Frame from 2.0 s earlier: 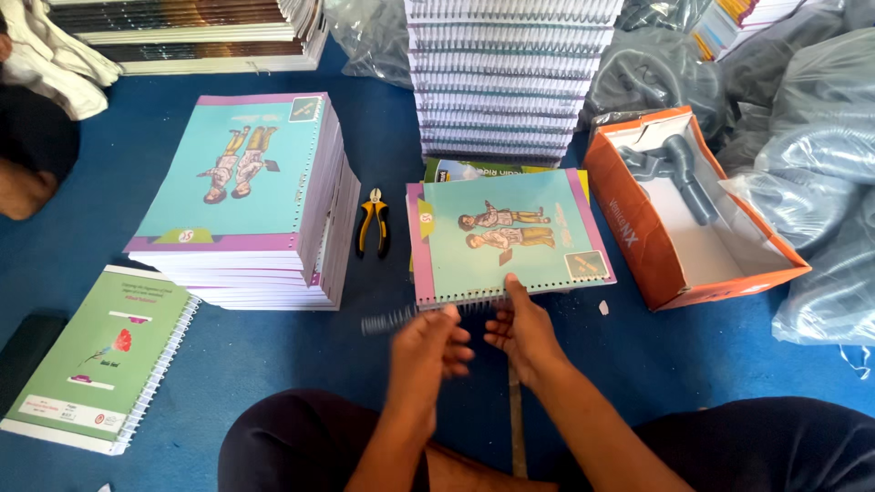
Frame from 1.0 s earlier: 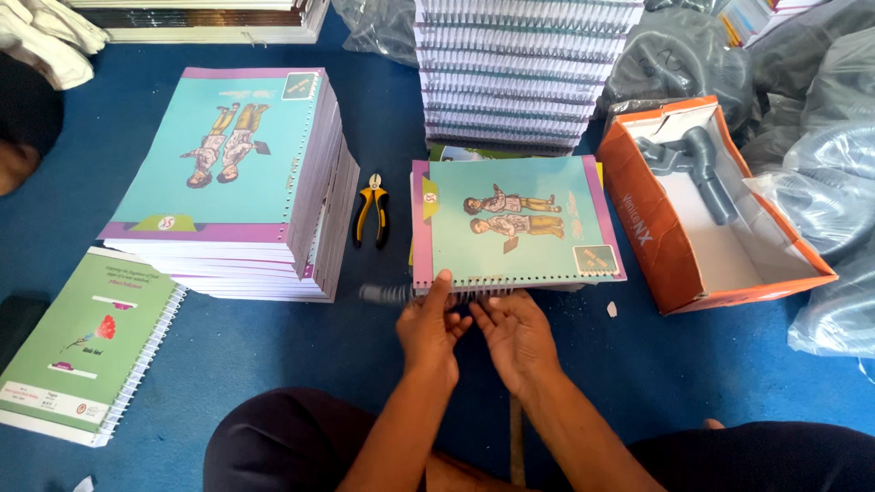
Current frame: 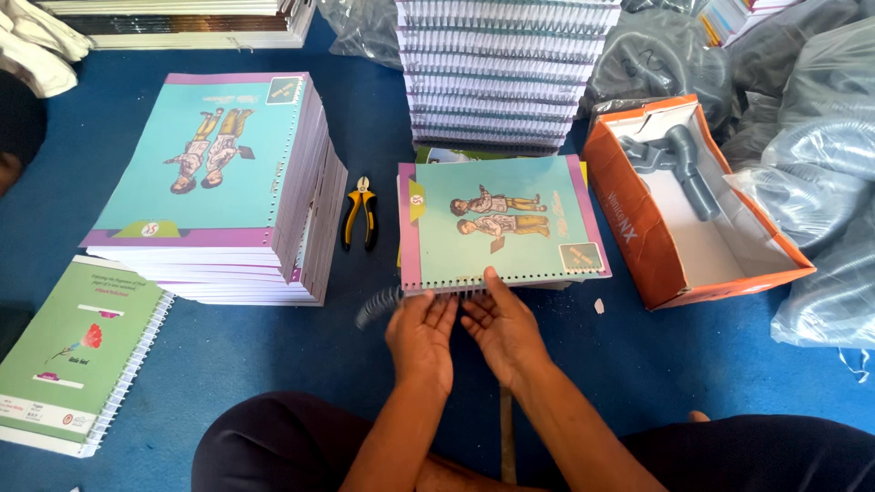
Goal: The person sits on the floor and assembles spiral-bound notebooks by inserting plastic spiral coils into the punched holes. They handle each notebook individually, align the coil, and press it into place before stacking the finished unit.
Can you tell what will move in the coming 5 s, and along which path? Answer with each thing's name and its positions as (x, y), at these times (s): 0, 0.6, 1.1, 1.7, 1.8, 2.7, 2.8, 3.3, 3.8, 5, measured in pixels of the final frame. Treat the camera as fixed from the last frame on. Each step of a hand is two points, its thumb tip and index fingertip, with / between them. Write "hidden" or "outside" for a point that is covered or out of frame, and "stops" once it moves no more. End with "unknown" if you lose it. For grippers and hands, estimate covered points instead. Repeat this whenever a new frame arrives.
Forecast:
left hand: (423, 287)/(426, 284) (421, 280)/(431, 284) (415, 277)/(420, 284) (410, 272)/(424, 289) (412, 281)/(421, 277) (436, 283)/(434, 282) (431, 275)/(432, 289) (441, 285)/(435, 280) (428, 273)/(430, 288) (411, 274)/(419, 283)
right hand: (490, 273)/(478, 287) (485, 277)/(476, 290) (506, 273)/(481, 293) (481, 289)/(481, 283) (482, 281)/(478, 287) (493, 277)/(482, 274) (484, 291)/(478, 276) (485, 274)/(479, 290) (504, 286)/(499, 290) (488, 289)/(489, 283)

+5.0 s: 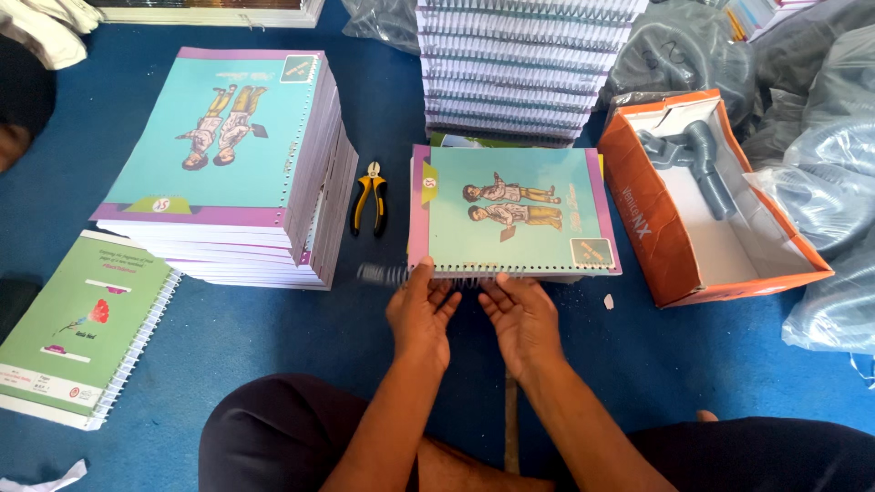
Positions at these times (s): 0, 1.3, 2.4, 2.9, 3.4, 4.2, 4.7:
right hand: (503, 277)/(505, 272) (506, 272)/(498, 266) (514, 271)/(513, 279) (524, 278)/(516, 283) (532, 261)/(509, 271) (494, 276)/(498, 264) (502, 277)/(505, 267)

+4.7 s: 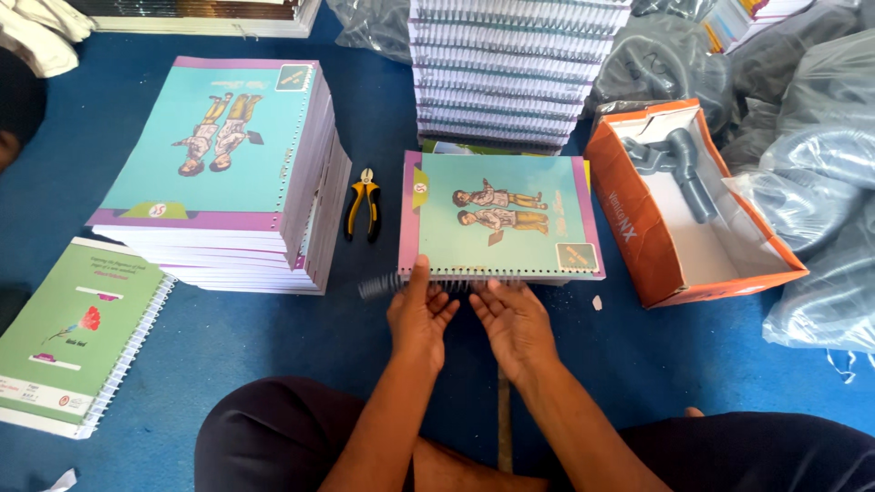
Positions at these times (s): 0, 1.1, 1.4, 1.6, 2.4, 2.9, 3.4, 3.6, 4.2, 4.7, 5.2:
left hand: (422, 260)/(430, 278) (434, 263)/(435, 280) (434, 262)/(437, 278) (432, 260)/(434, 279) (429, 263)/(432, 283) (423, 266)/(426, 283) (427, 270)/(432, 278) (416, 263)/(433, 280) (420, 262)/(424, 275) (411, 262)/(407, 266) (408, 272)/(415, 269)
right hand: (496, 280)/(499, 271) (520, 281)/(526, 281) (525, 282)/(520, 287) (528, 278)/(526, 286) (499, 282)/(500, 264) (502, 276)/(497, 271) (502, 275)/(495, 273) (489, 281)/(491, 271) (522, 280)/(515, 281) (520, 283)/(512, 285) (530, 271)/(516, 281)

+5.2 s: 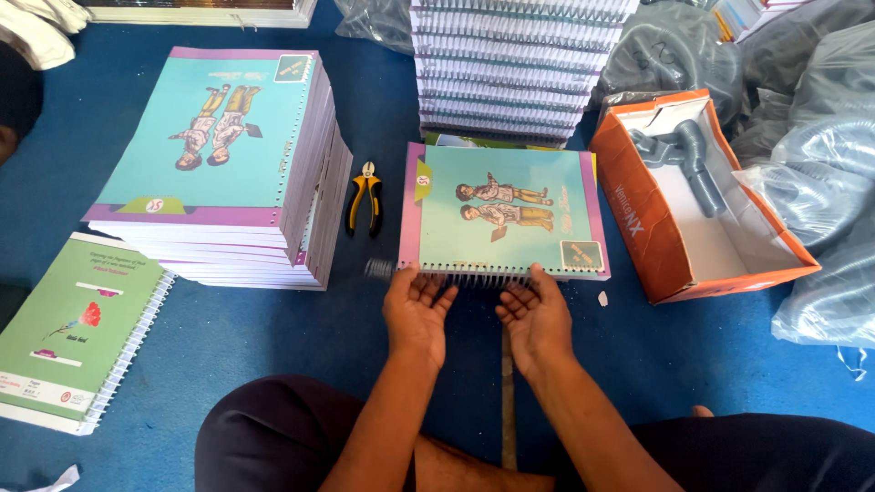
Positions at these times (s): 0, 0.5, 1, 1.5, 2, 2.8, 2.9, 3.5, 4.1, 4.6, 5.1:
left hand: (412, 265)/(420, 262) (423, 257)/(434, 275) (423, 256)/(430, 272) (428, 256)/(432, 271) (441, 255)/(442, 273) (432, 254)/(441, 266) (433, 254)/(440, 265) (432, 261)/(434, 279) (432, 258)/(435, 275) (437, 263)/(438, 272) (449, 264)/(442, 274)
right hand: (537, 265)/(522, 275) (504, 274)/(500, 264) (498, 275)/(497, 267) (498, 275)/(491, 268) (511, 270)/(502, 265) (551, 276)/(543, 274) (549, 270)/(542, 273) (551, 258)/(531, 266) (533, 262)/(519, 262) (524, 269)/(513, 265) (519, 271)/(510, 266)

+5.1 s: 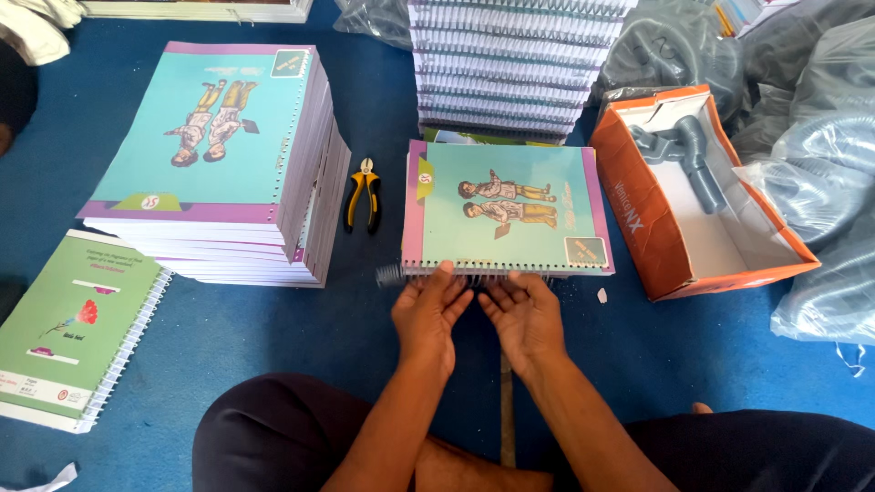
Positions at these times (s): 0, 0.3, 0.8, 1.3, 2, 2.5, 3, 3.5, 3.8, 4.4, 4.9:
left hand: (448, 265)/(441, 275) (425, 265)/(434, 265) (424, 253)/(432, 271) (422, 255)/(432, 265) (425, 253)/(438, 266) (430, 265)/(436, 276) (443, 269)/(440, 266) (428, 257)/(428, 258) (416, 243)/(432, 261) (426, 258)/(437, 258) (423, 262)/(431, 255)
right hand: (518, 272)/(509, 267) (513, 265)/(510, 277) (553, 270)/(543, 269) (557, 261)/(543, 276) (519, 276)/(520, 264) (529, 271)/(519, 265) (530, 261)/(518, 272) (532, 271)/(530, 264) (532, 270)/(529, 269) (558, 272)/(533, 270) (565, 270)/(538, 271)

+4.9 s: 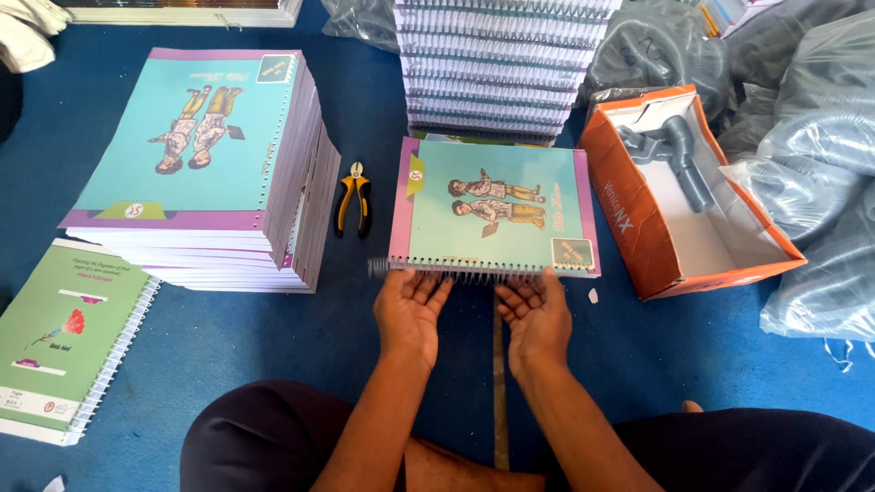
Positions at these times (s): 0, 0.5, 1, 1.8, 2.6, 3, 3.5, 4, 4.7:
right hand: (551, 271)/(524, 273) (554, 251)/(523, 278) (536, 255)/(517, 270) (515, 271)/(516, 263) (520, 261)/(517, 270) (559, 271)/(532, 269) (559, 259)/(539, 262) (535, 265)/(523, 262) (519, 266)/(516, 271)

